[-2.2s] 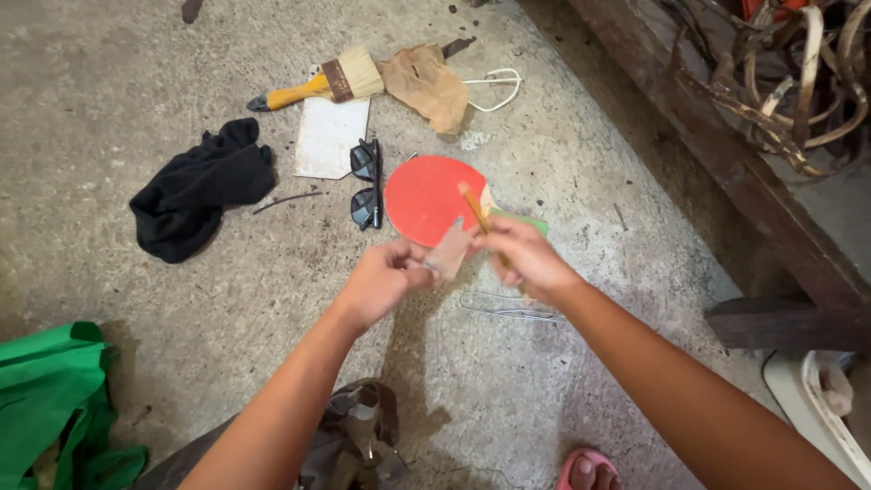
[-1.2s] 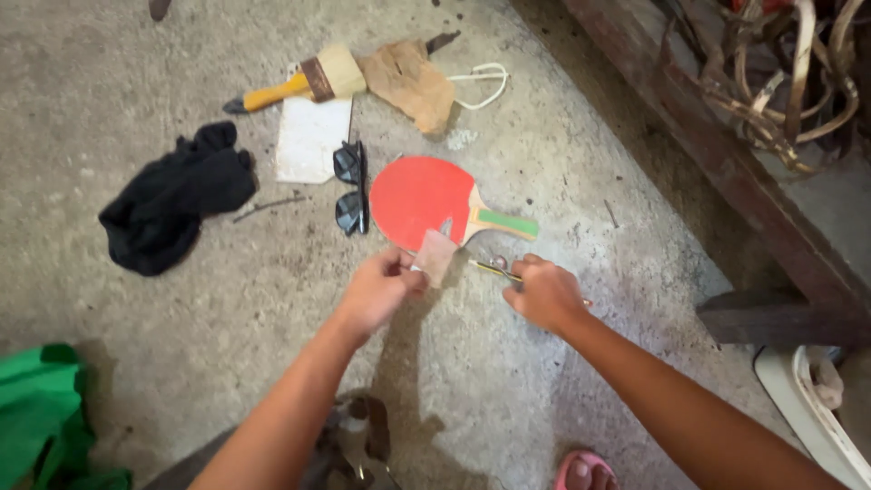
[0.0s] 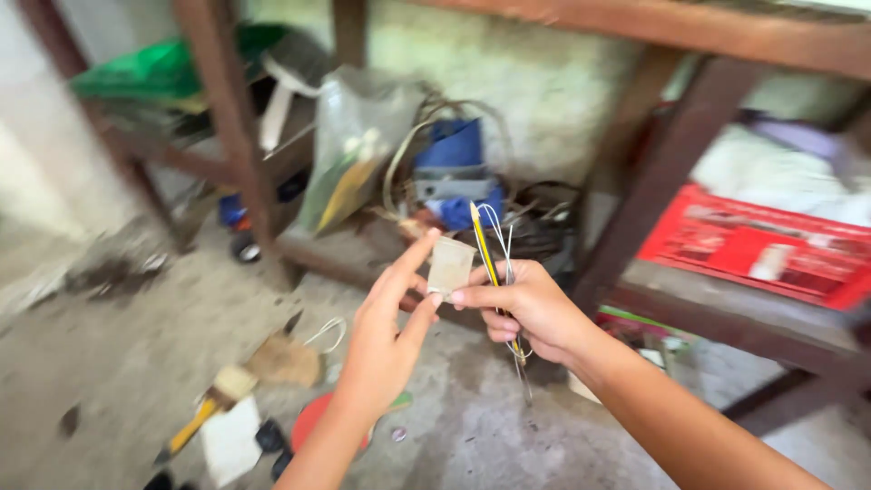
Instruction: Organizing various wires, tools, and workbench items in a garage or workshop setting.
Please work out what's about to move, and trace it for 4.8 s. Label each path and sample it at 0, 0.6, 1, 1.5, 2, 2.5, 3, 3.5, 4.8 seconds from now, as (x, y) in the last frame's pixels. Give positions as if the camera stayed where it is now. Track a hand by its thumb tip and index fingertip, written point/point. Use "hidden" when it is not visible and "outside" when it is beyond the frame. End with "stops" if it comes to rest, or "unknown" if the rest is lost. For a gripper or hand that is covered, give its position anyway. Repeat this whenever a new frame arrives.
small gray-brown sandpaper piece: (450, 268) (667, 129) outside (869, 60) outside outside (777, 414) (680, 458) (724, 440)
yellow and black pencil: (494, 282) (658, 158) (811, 57) hidden hidden hidden (715, 461) (715, 461) (741, 445)
bent silver wire: (509, 289) (869, 63) outside outside outside outside outside (758, 452) (775, 450)
left hand: (439, 306)/(428, 238) (674, 140)/(675, 131) outside (839, 59)/(865, 50) outside/(870, 66) outside (787, 403)/(788, 401) (690, 453)/(687, 453) (736, 439)/(736, 436)
right hand: (460, 297)/(467, 294) (698, 130)/(704, 132) outside outside outside outside (837, 387)/(843, 421) (745, 470)/(730, 456) (746, 463)/(756, 454)

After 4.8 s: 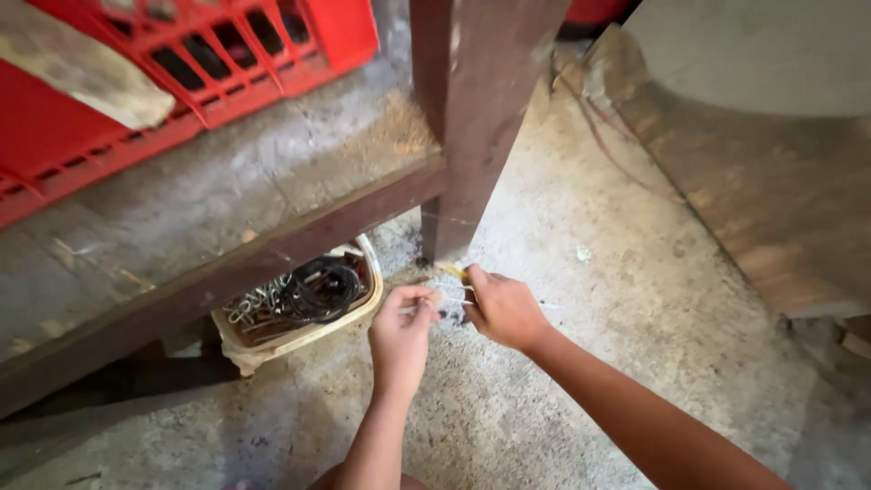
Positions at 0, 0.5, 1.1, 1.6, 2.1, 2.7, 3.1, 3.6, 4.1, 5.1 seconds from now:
small gray-brown sandpaper piece: (431, 297) (398, 220) hidden hidden hidden hidden hidden hidden hidden hidden
yellow and black pencil: (459, 274) (540, 158) hidden hidden hidden hidden hidden hidden hidden hidden
bent silver wire: (474, 295) (590, 203) hidden hidden hidden hidden hidden hidden hidden hidden
left hand: (433, 304)/(433, 296) (367, 222)/(350, 193) unknown
right hand: (468, 303)/(473, 283) (505, 164)/(491, 205) unknown

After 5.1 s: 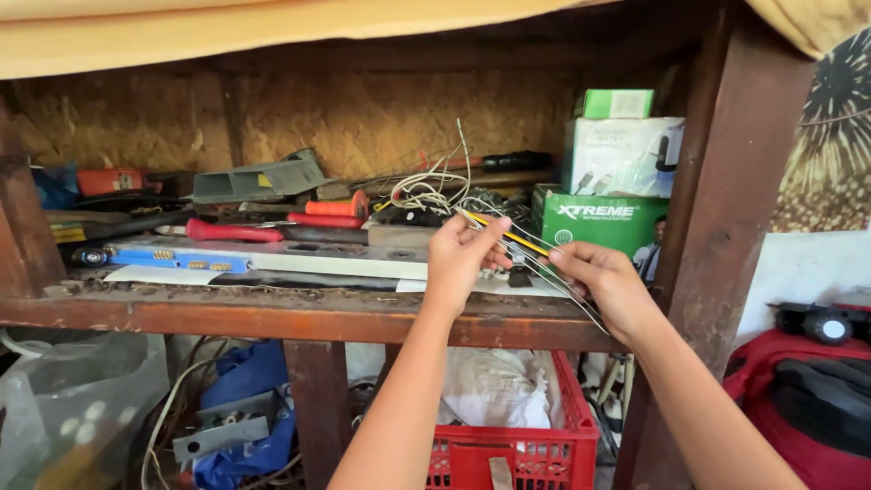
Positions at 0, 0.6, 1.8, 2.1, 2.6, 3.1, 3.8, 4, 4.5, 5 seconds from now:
yellow and black pencil: (517, 240) (502, 229) (91, 247) (124, 265) (90, 271) outside outside outside outside outside
bent silver wire: (538, 265) (520, 252) (242, 255) (267, 251) (264, 253) (154, 234) (9, 212) (14, 208) (15, 216) (16, 218)
left hand: (502, 222)/(495, 228) (500, 229)/(504, 235) (153, 254)/(169, 246) (199, 262)/(211, 254) (171, 252)/(180, 263) (9, 295)/outside outside outside outside (10, 246)/(9, 242)
right hand: (556, 252)/(546, 265) (567, 250)/(549, 259) (251, 278)/(252, 261) (260, 281)/(255, 283) (247, 270)/(238, 285) (162, 262)/(177, 281) (31, 204)/outside (31, 198)/outside (36, 208)/outside (37, 209)/outside

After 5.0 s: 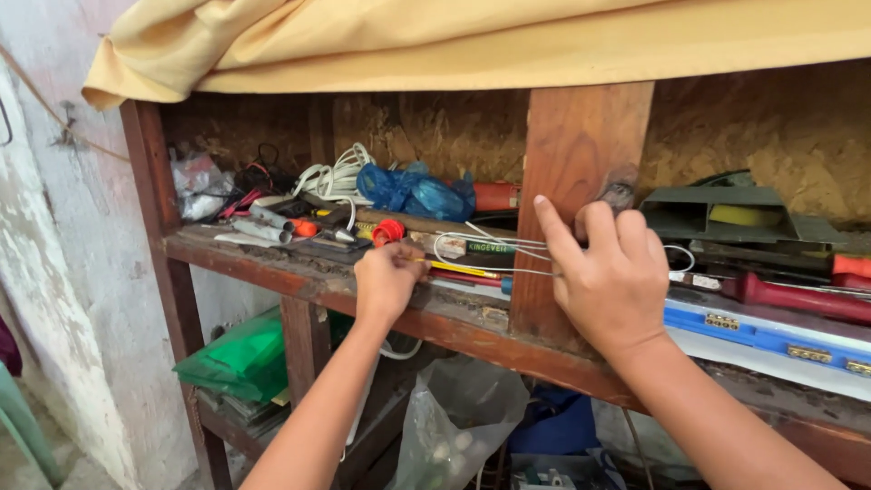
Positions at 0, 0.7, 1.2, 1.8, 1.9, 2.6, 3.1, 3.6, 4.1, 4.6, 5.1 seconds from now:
yellow and black pencil: (449, 267) (465, 271) (468, 275) (417, 280) stops
bent silver wire: (548, 253) (556, 244) (556, 243) (556, 247) (553, 245) (651, 269) outside outside outside outside outside
left hand: (425, 264)/(420, 259) (440, 272)/(436, 265) (438, 273)/(448, 269) (452, 280)/(442, 281) (448, 280)/(443, 286) (618, 279)/(587, 238) (818, 329)/(775, 257) (825, 371)/(795, 304) outside/(806, 283) outside outside/(869, 310)
right hand: (567, 243)/(541, 202) (578, 237)/(549, 193) (575, 237)/(547, 193) (562, 248)/(547, 201) (557, 247)/(543, 201) (691, 331)/(731, 282) outside outside outside outside outside

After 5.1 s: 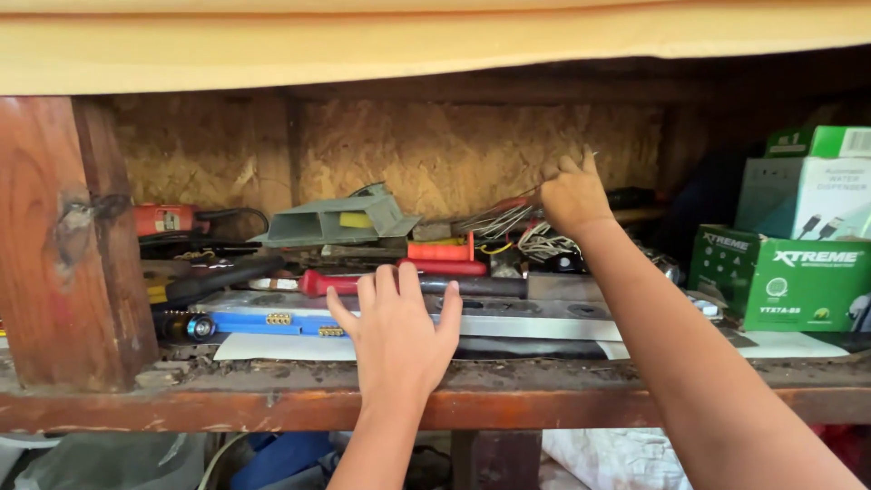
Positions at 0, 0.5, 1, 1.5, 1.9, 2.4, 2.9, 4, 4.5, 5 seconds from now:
bent silver wire: (524, 211) (528, 211) (541, 205) (541, 205) (541, 205) hidden hidden hidden hidden hidden
left hand: (451, 287)/(411, 276) (456, 283)/(415, 277) (444, 279)/(409, 272) (424, 317)/(416, 314) (388, 476)/(383, 473) outside unknown
right hand: (550, 200)/(549, 195) (538, 198)/(549, 189) (486, 260)/(467, 254) (457, 318)/(454, 316) (472, 319)/(477, 322) outside unknown

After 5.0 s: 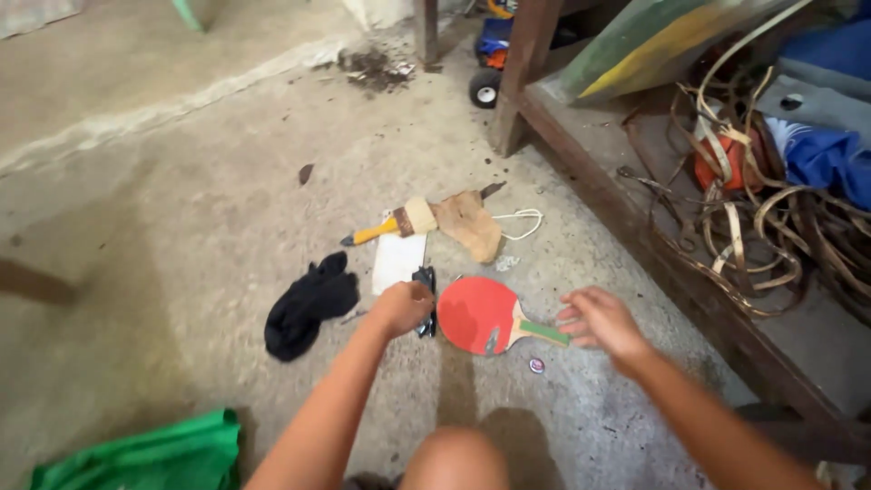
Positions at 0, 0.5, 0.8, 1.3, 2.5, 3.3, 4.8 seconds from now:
brown paper bag: (468, 225) (468, 225) (468, 225) (503, 230) (523, 255) (541, 257) (530, 260)
left hand: (429, 304)/(429, 300) (474, 276)/(479, 265) (488, 279)/(486, 269) (516, 256)/(518, 241) (542, 268)/(524, 235) (531, 261)/(528, 253) (505, 256)/(527, 235)
right hand: (576, 297)/(564, 301) (614, 253)/(607, 267) (559, 254)/(557, 263) (531, 266)/(541, 227) (544, 255)/(546, 257) (567, 239)/(571, 237) (544, 283)/(544, 243)

